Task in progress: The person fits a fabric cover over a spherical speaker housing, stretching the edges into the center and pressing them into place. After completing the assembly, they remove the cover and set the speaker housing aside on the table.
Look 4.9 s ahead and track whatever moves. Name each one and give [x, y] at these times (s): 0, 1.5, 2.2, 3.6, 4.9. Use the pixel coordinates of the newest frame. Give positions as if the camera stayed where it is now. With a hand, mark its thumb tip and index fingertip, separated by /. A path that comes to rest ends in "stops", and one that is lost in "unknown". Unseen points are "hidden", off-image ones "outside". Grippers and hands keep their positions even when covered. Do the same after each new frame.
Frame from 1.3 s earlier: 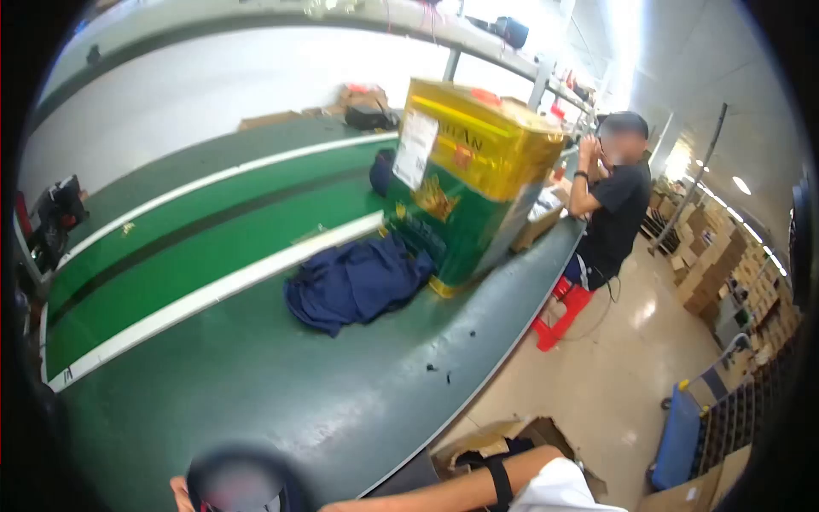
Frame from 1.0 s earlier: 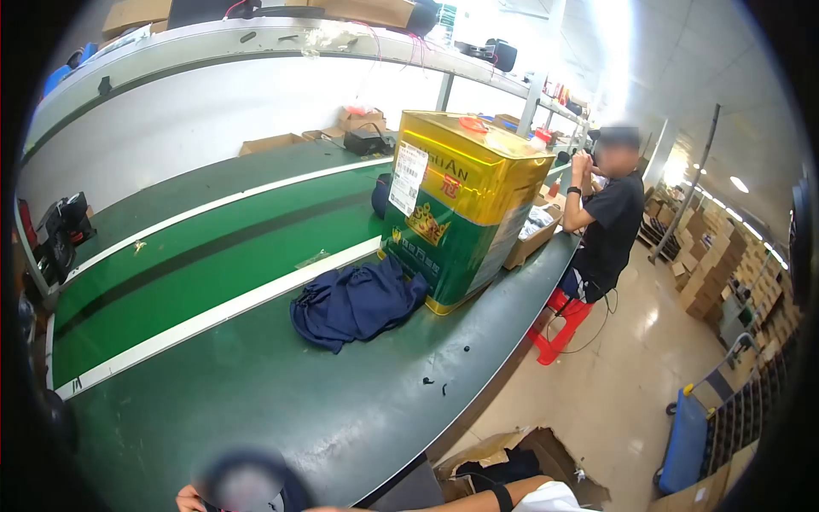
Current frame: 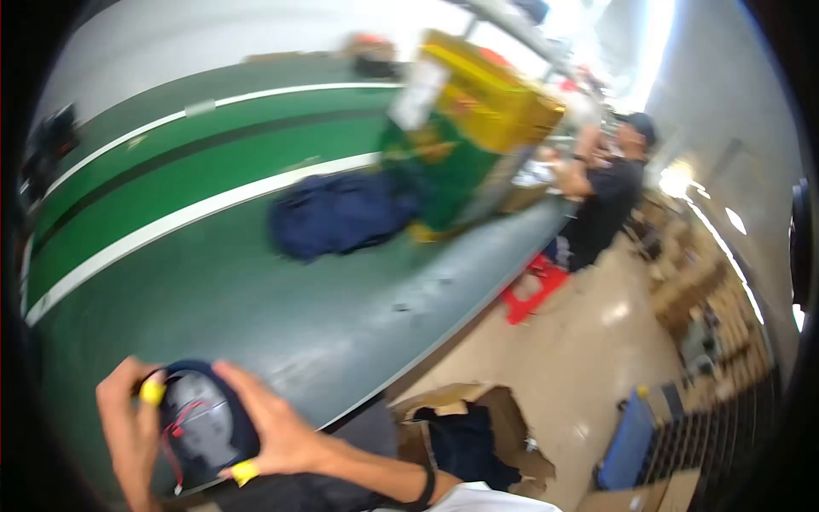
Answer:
speaker housing in navy fabric cover: [202, 422] [244, 172] stops
black spherical speaker housing: hidden hidden [56, 374] [183, 417] [183, 417]
navy fabric cover: hidden hidden hidden [328, 266] outside
left hand: [156, 383]/[152, 380] [168, 200]/[132, 169] [48, 355]/[52, 345] [264, 480]/[179, 402] [243, 498]/[258, 499]
right hand: [230, 467]/[223, 360] [256, 399]/[257, 342] [221, 434]/[217, 336] [366, 257]/[336, 260] outside/[295, 419]

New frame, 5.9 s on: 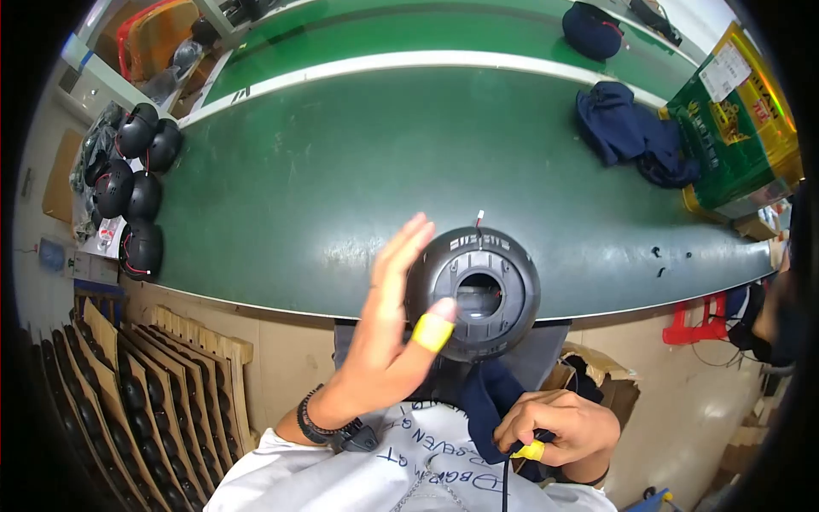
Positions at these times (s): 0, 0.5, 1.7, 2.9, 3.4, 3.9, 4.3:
black spherical speaker housing: [473, 293] [473, 293] [475, 296] [484, 258] [474, 267] [477, 292] [477, 292]
navy fabric cover: [493, 407] [457, 393] [468, 384] [477, 289] [476, 250] [458, 383] [425, 407]
left hand: [440, 311]/[427, 239] [407, 421]/[420, 404] [433, 373]/[429, 357] [425, 253]/[418, 249] [434, 224]/[422, 235] [387, 408]/[384, 382] [390, 398]/[383, 374]
right hand: [516, 448]/[532, 442] [501, 414]/[501, 393] [490, 378]/[505, 358] [551, 282]/[555, 292] [533, 237]/[549, 260] [542, 435]/[527, 430] [480, 455]/[477, 437]

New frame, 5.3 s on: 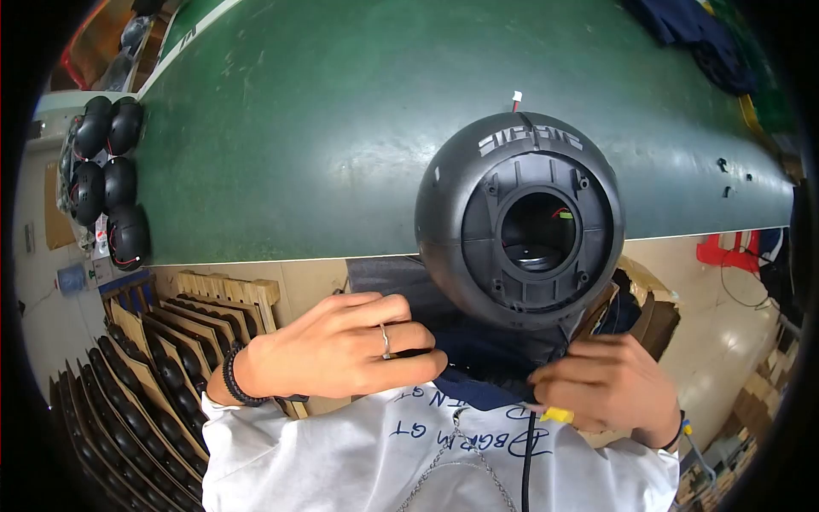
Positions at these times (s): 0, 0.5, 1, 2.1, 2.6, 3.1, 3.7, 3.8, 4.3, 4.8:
black spherical speaker housing: [518, 220] [518, 220] [519, 221] [502, 208] [491, 220] [494, 220] [494, 220] [494, 220] [499, 220] [502, 222]
navy fabric cover: [486, 374] [500, 347] [501, 343] [495, 322] [486, 347] [486, 348] [496, 341] [501, 338] stops
left hand: [401, 367]/[427, 357] [422, 384]/[444, 356] [433, 343]/[445, 321] [438, 322]/[425, 306] [438, 356]/[433, 342] [412, 380]/[431, 371] [404, 342]/[429, 334] [408, 332]/[427, 322] [454, 338]/[444, 310] [444, 340]/[449, 325]
right hand: [557, 402]/[551, 392] [571, 355]/[561, 339] [573, 346]/[575, 318] [556, 338]/[571, 318] [562, 378]/[561, 366] [560, 382]/[549, 375] [580, 341]/[563, 322] [581, 330]/[566, 312] [554, 332]/[569, 310] [555, 337]/[587, 311]

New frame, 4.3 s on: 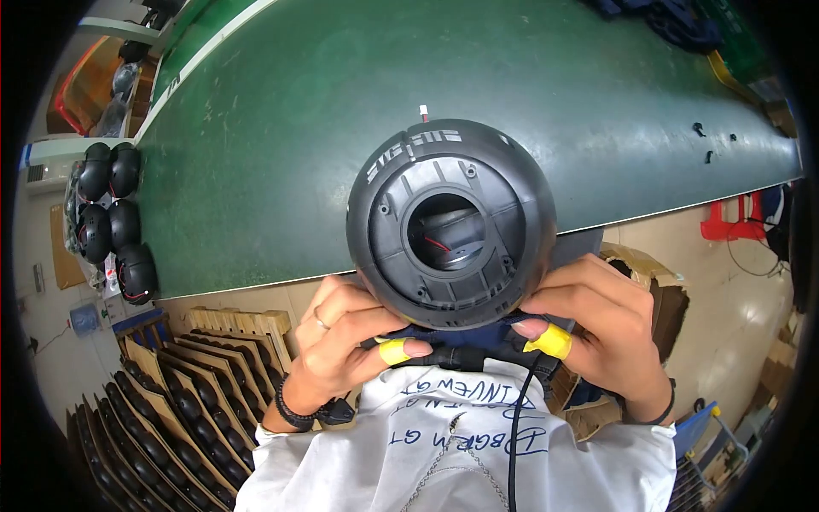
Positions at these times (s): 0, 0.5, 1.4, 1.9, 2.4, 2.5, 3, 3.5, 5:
black spherical speaker housing: [452, 224] [455, 225] [457, 209] [444, 175] [423, 135] [419, 136] [421, 127] [415, 114] [485, 209]
navy fabric cover: [471, 335] [468, 336] [465, 316] [467, 297] [452, 248] [451, 250] [457, 237] [444, 208] [475, 212]
left hand: [424, 342]/[407, 315] [417, 345]/[415, 329] [413, 286]/[360, 278] [373, 290]/[350, 252] [352, 241]/[345, 232] [354, 252]/[343, 233] [386, 235]/[324, 223] [376, 177]/[344, 222] [359, 170]/[353, 151]
right hand: [522, 328]/[532, 303] [520, 333]/[550, 302] [543, 276]/[583, 252] [564, 313]/[589, 259] [548, 261]/[570, 217] [544, 261]/[566, 216] [531, 263]/[565, 203] [528, 188]/[559, 174] [531, 157]/[538, 146]

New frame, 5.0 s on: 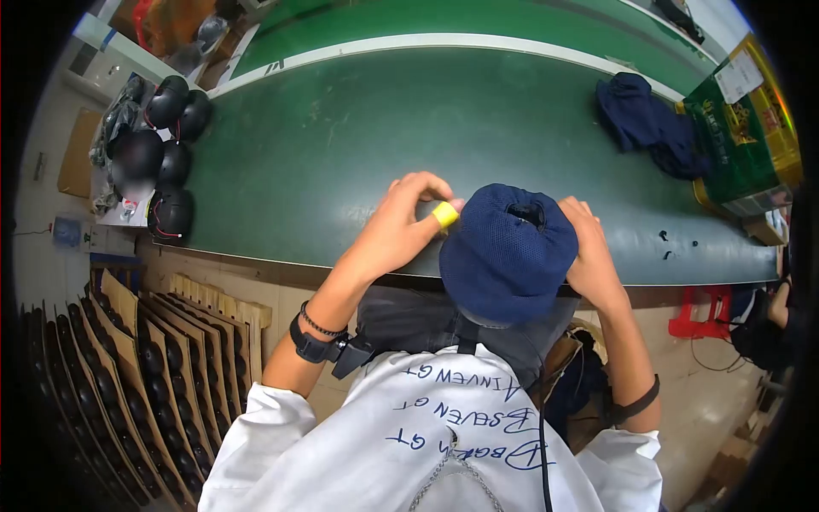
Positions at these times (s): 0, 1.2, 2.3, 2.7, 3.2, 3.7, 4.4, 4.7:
black spherical speaker housing: [508, 259] [510, 213] [503, 212] [506, 199] [503, 188] [504, 191] [504, 202] [500, 199]
navy fabric cover: [508, 256] [510, 211] [503, 212] [506, 199] [503, 186] [503, 189] [503, 200] [500, 197]
left hand: [448, 210]/[444, 197] [516, 282]/[452, 168] [488, 311]/[447, 162] [468, 231]/[460, 162] [463, 214]/[486, 173] [470, 180]/[489, 161] [458, 178]/[484, 167] [446, 179]/[475, 172]
right hand: [547, 233]/[552, 227] [550, 201]/[555, 197] [481, 295]/[555, 175] [511, 289]/[563, 175] [523, 243]/[524, 167] [563, 199]/[523, 165] [580, 198]/[522, 172] [566, 199]/[518, 172]

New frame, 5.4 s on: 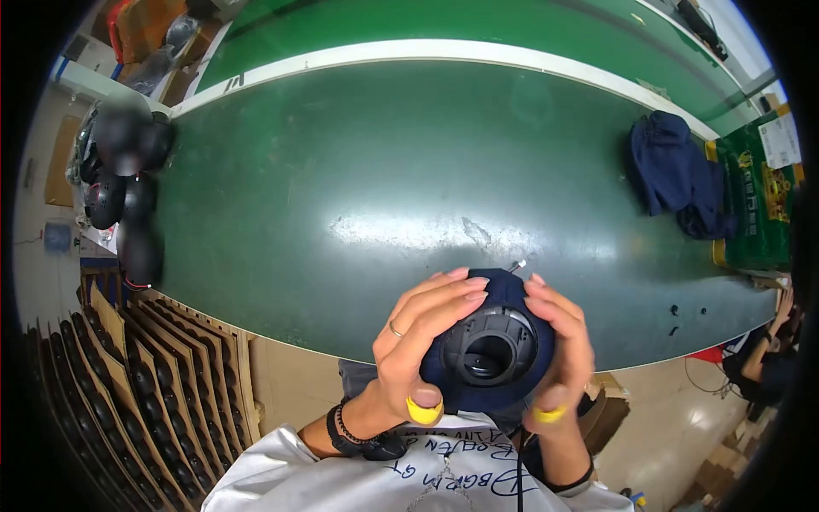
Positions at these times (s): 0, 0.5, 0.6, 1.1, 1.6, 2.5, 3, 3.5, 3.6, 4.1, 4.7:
black spherical speaker housing: [488, 343] [482, 332] [481, 337] [483, 373] [472, 362] [504, 320] [506, 307] [517, 0] outside outside outside
navy fabric cover: [488, 340] [481, 327] [481, 333] [483, 370] [472, 359] [504, 320] [506, 307] [517, 0] outside outside outside
black spherical speaker housing: [141, 255] [141, 255] [141, 255] [141, 255] [141, 255] [141, 255] [141, 255] [141, 255] [141, 249] [331, 302] [482, 348]
left hand: [435, 408]/[472, 296] [407, 388]/[456, 306] [415, 393]/[456, 302] [479, 395]/[465, 296] [470, 378]/[454, 293] [416, 362]/[418, 332] [445, 272]/[427, 286] [129, 246]/[96, 272] [144, 252]/[110, 269] [229, 286]/[302, 282] [431, 259]/[495, 262]
right hand: [542, 412]/[535, 298] [515, 417]/[526, 306] [517, 413]/[527, 306] [552, 392]/[529, 282] [533, 378]/[515, 282] [544, 416]/[563, 361] [583, 288]/[590, 309] [575, 0]/[566, 4] outside/[551, 5] [344, 360]/[315, 197] [583, 181]/[579, 168]

